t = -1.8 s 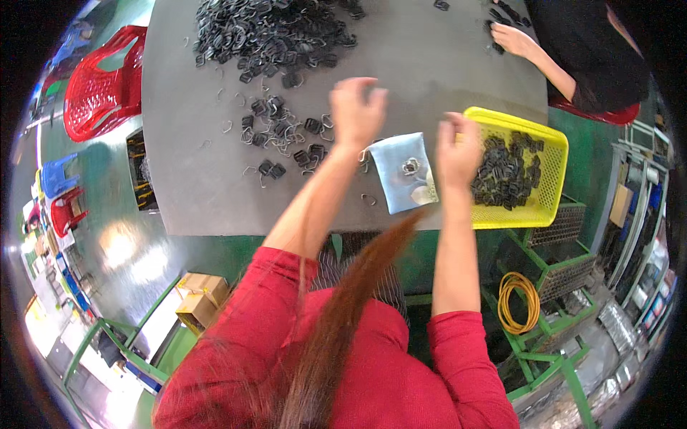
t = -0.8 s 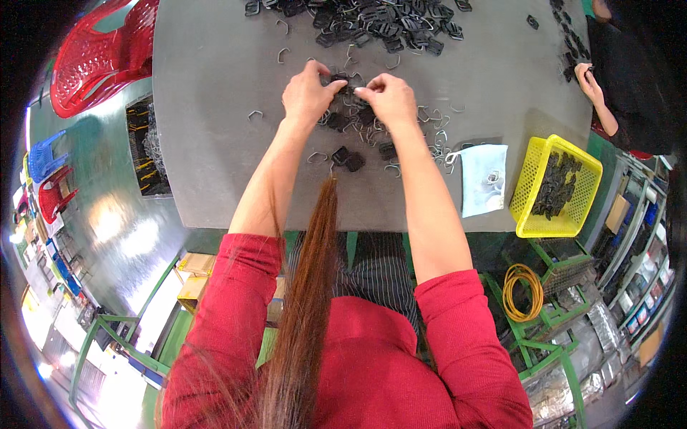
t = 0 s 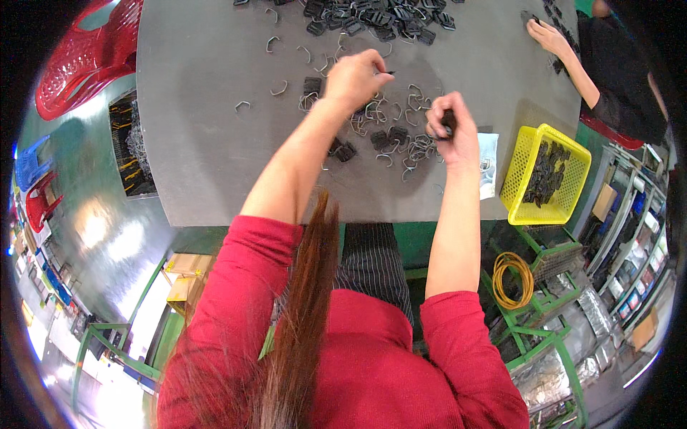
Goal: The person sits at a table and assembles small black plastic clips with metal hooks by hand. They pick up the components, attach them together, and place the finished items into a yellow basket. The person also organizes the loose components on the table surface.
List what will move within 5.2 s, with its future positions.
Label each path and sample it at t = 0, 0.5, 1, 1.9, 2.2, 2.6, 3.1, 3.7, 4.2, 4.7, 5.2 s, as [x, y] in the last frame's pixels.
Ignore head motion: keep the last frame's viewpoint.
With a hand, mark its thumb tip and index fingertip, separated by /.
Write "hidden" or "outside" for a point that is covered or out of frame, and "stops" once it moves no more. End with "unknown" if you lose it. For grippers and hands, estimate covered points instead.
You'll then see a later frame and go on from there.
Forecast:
light blue plastic pouch: [486, 165] [486, 165] [486, 165] [486, 165] [486, 165] [486, 165] [486, 165] [478, 163] [493, 162] [513, 183] [486, 183]
handful of black plastic clips: [376, 73] [284, 81] [262, 107] [333, 150] [285, 149] [343, 154] [437, 133] hidden hidden hidden hidden
handful of black plastic clips: [448, 122] [363, 98] [330, 109] [378, 135] [441, 155] [398, 132] [500, 164] hidden hidden hidden hidden
left hand: [391, 79]/[379, 71] [311, 73]/[292, 73] [262, 89]/[274, 81] [336, 141]/[327, 136] [289, 130]/[295, 130] [352, 159]/[334, 146] [451, 143]/[436, 141] [427, 127]/[429, 116] [454, 206]/[470, 194] [477, 174]/[490, 158] [389, 84]/[387, 56]
right hand: [458, 99]/[444, 105] [359, 105]/[369, 100] [329, 107]/[335, 104] [374, 140]/[386, 128] [425, 141]/[427, 142] [400, 138]/[410, 125] [500, 157]/[497, 153] [471, 186]/[493, 167] [497, 191]/[505, 165] [524, 203]/[529, 173] [494, 205]/[502, 187]

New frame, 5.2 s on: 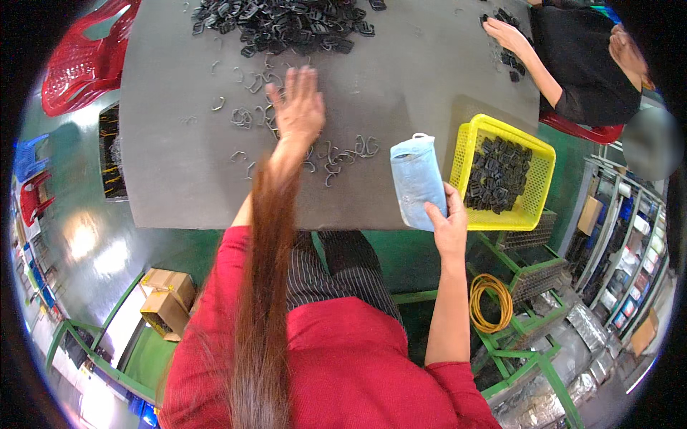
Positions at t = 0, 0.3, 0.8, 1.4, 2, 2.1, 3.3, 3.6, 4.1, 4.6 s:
light blue plastic pouch: [418, 183] [421, 186] [408, 170] [399, 167] stops
bunch of loose metal hooks: [292, 118] [265, 117] [245, 116] [212, 113] [163, 136] [161, 139] [116, 159] hidden hidden hidden
left hand: [316, 97]/[312, 71] [358, 189]/[375, 167] [258, 83]/[244, 64] [273, 105]/[270, 79] [191, 118]/[179, 99] [192, 123]/[181, 103] [136, 138]/[129, 124] [160, 133]/[152, 116] [207, 71]/[206, 63] [281, 14]/[291, 22]
right hand: [427, 206]/[436, 186] [433, 205]/[442, 188] [427, 187]/[431, 173] [419, 181]/[427, 160] [336, 194]/[337, 175] [331, 193]/[331, 174] [255, 174]/[250, 160] [242, 167]/[236, 155] [338, 78]/[344, 71] [313, 10]/[320, 20]

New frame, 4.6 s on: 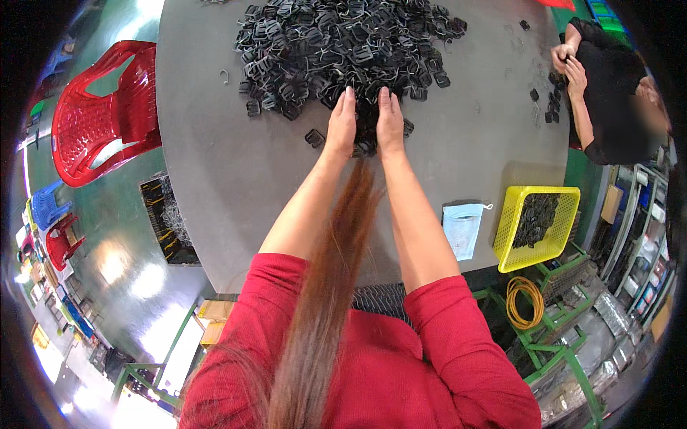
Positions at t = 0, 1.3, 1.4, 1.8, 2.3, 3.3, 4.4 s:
heap of black clips and hooks: [366, 120] [408, 201] [400, 200] [411, 202] stops
handful of black plastic clips: hidden hidden hidden [341, 176] [360, 164] [380, 144] [374, 134]
handful of black plastic clips: hidden hidden hidden [427, 161] [437, 159] [451, 144] [404, 157]
left hand: [352, 92]/[357, 94] [396, 202]/[401, 186] [384, 193]/[386, 179] [352, 173]/[354, 164] [364, 163]/[360, 151] [377, 136]/[384, 122] [380, 139]/[366, 130]
right hand: [386, 91]/[386, 91] [428, 198]/[439, 180] [408, 192]/[421, 164] [431, 162]/[432, 154] [430, 160]/[434, 149] [452, 136]/[451, 136] [405, 167]/[411, 167]

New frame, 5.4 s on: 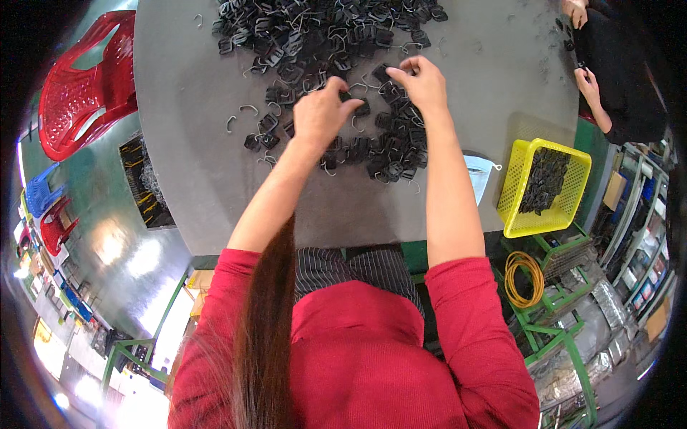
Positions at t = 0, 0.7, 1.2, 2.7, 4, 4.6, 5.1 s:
handful of black plastic clips: [352, 102] [305, 134] [298, 151] [437, 116] hidden hidden hidden
handful of black plastic clips: [386, 73] [384, 118] [367, 141] [476, 154] hidden hidden hidden
handful of black plastic clips: hidden hidden hidden hidden [382, 89] [369, 72] [397, 106]
handful of black plastic clips: hidden hidden hidden hidden [463, 106] [421, 41] [476, 140]
left hand: [357, 104]/[341, 93] [318, 113]/[318, 118] [310, 151]/[312, 147] [450, 99]/[451, 99] [387, 86]/[389, 82] [393, 74]/[378, 78] [403, 107]/[393, 98]
right hand: [388, 76]/[403, 69] [378, 119]/[390, 110] [365, 142]/[375, 136] [475, 153]/[474, 147] [461, 113]/[461, 96] [419, 49]/[431, 41] [478, 141]/[486, 143]

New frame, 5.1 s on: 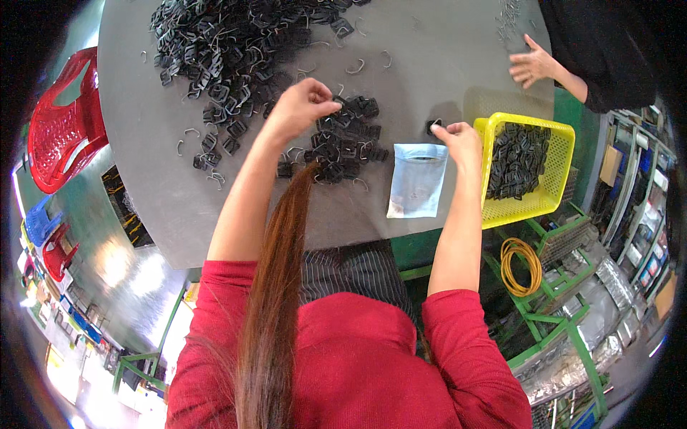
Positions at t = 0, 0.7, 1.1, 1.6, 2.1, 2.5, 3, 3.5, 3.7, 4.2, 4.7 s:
handful of black plastic clips: [331, 103] [358, 103] [356, 105] [313, 106] [311, 117] [343, 126] [283, 126] [295, 126] [293, 125] [500, 154] hidden
handful of black plastic clips: [436, 127] [428, 129] [427, 129] [383, 96] [407, 130] [407, 146] [376, 110] [370, 125] [393, 135] [513, 176] hidden
left hand: [335, 103]/[327, 95] [363, 99]/[350, 93] [360, 114]/[345, 97] [335, 109]/[317, 101] [326, 108]/[326, 112] [358, 131]/[340, 124] [302, 111]/[301, 111] [308, 124]/[300, 125] [294, 118]/[285, 125] [509, 164]/[495, 140] [354, 152]/[346, 133]
right hand: [437, 128]/[449, 129] [426, 133]/[431, 138] [434, 133]/[433, 139] [376, 100]/[393, 99] [391, 122]/[395, 119] [396, 137]/[396, 130] [368, 120]/[373, 109] [349, 121]/[357, 130] [377, 123]/[382, 141] [526, 156]/[523, 161] [379, 149]/[382, 135]

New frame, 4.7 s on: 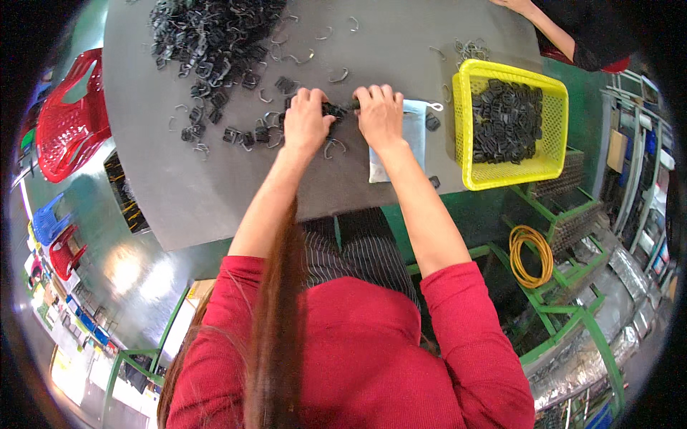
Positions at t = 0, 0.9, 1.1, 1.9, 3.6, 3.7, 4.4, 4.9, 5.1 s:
handful of black plastic clips: [325, 109] [344, 99] [348, 103] [258, 116] [202, 161] [207, 158] [256, 140] [228, 147] [227, 153]
handful of black plastic clips: hidden [434, 142] [431, 117] [352, 110] [319, 104] [319, 105] [278, 124] [302, 118] [289, 113]
left hand: [331, 116]/[321, 97] [342, 95]/[324, 88] [349, 98]/[335, 93] [264, 90]/[273, 98] [191, 150]/[198, 146] [199, 142]/[206, 142] [255, 136]/[244, 138] [225, 146]/[225, 152] [221, 153]/[222, 155]
right hand: [357, 114]/[358, 99] [428, 136]/[439, 139] [424, 117]/[435, 121] [355, 113]/[360, 100] [304, 92]/[298, 88] [300, 92]/[295, 89] [274, 130]/[278, 121] [285, 109]/[292, 110] [279, 95]/[279, 101]

